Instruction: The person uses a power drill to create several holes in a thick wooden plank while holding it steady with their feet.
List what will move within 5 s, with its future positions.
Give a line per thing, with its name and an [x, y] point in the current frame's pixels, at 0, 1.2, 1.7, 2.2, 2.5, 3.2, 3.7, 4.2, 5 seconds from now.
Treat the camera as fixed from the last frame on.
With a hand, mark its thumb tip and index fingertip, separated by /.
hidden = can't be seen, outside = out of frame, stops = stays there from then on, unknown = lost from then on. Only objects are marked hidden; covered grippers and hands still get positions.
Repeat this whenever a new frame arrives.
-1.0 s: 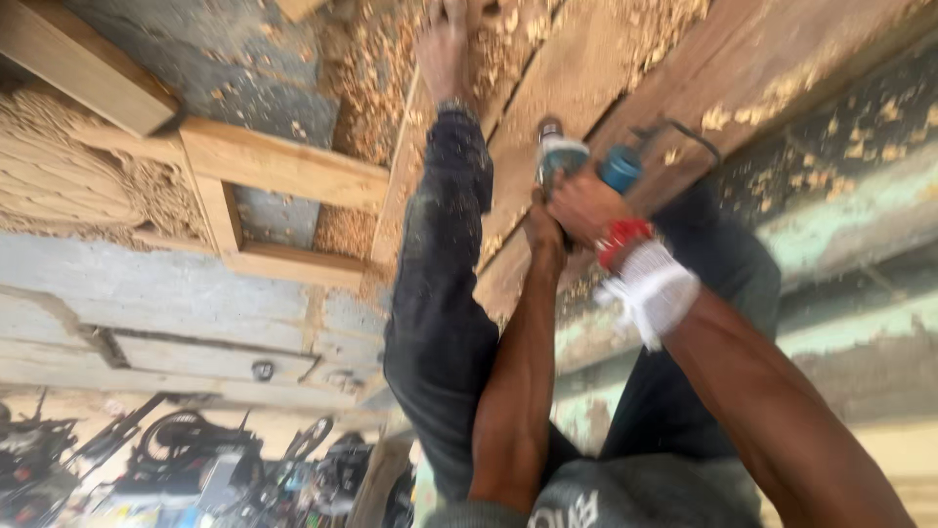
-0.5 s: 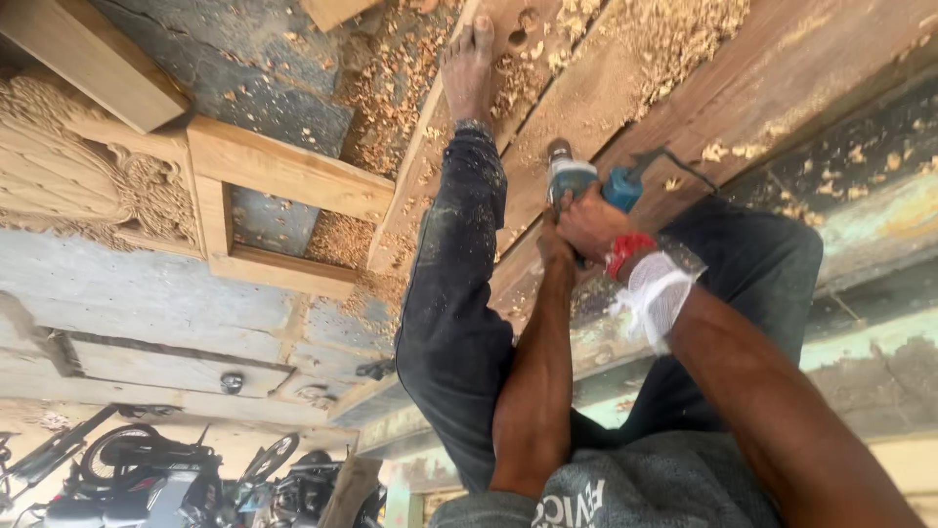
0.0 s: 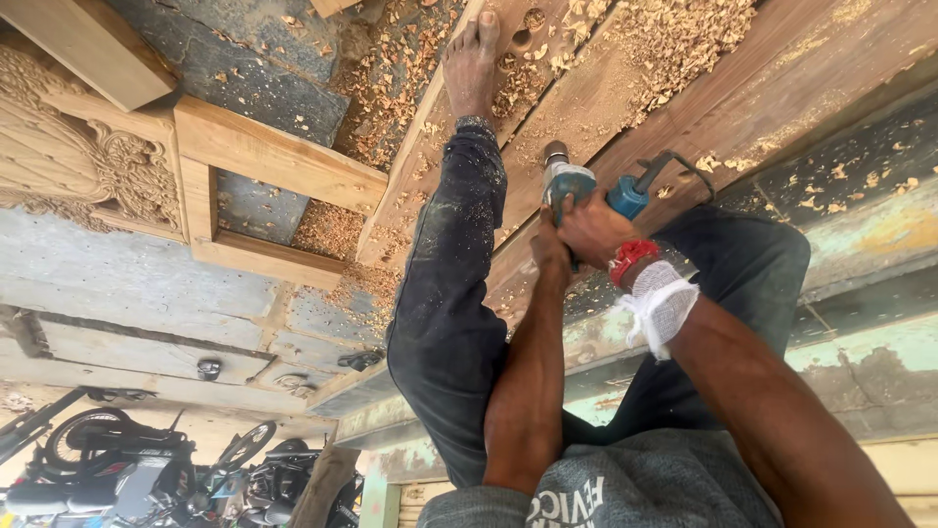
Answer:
left hand: [542, 205]/[564, 224] [541, 204]/[566, 219] [565, 202]/[565, 232] [542, 198]/[563, 215] [537, 199]/[562, 208] [529, 202]/[553, 200] [589, 200]/[555, 224] [596, 204]/[560, 239] [543, 193]/[569, 197]
right hand: [575, 234]/[575, 213] [570, 236]/[577, 218] [609, 244]/[604, 197] [579, 235]/[584, 214] [573, 233]/[575, 209] [562, 235]/[560, 216] [605, 255]/[607, 225] [610, 270]/[611, 209] [574, 229]/[575, 206]

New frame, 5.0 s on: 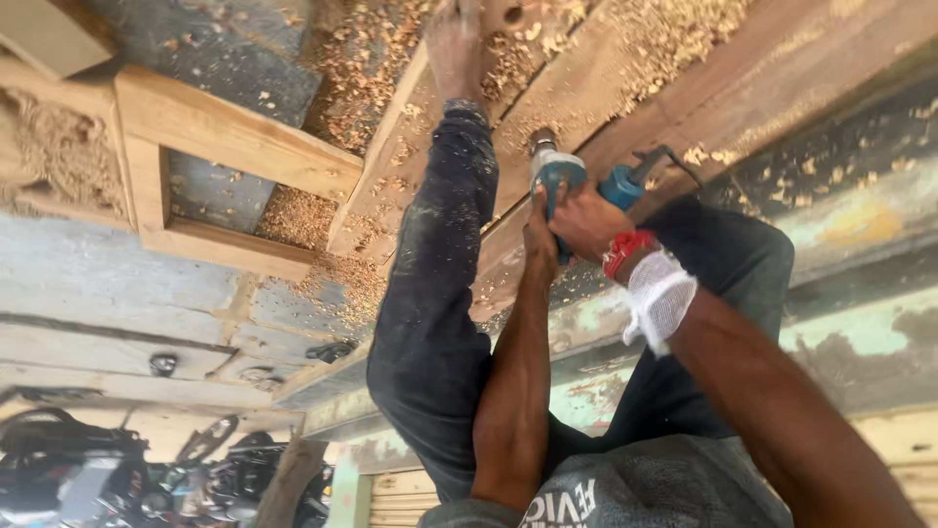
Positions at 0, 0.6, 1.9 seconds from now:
teal corded power drill: [561, 182] [562, 187] outside
left hand: [536, 188]/[560, 193] [537, 189]/[556, 209] [695, 318]/[668, 309]
right hand: [567, 226]/[569, 203] [566, 224]/[567, 206] [926, 388]/outside

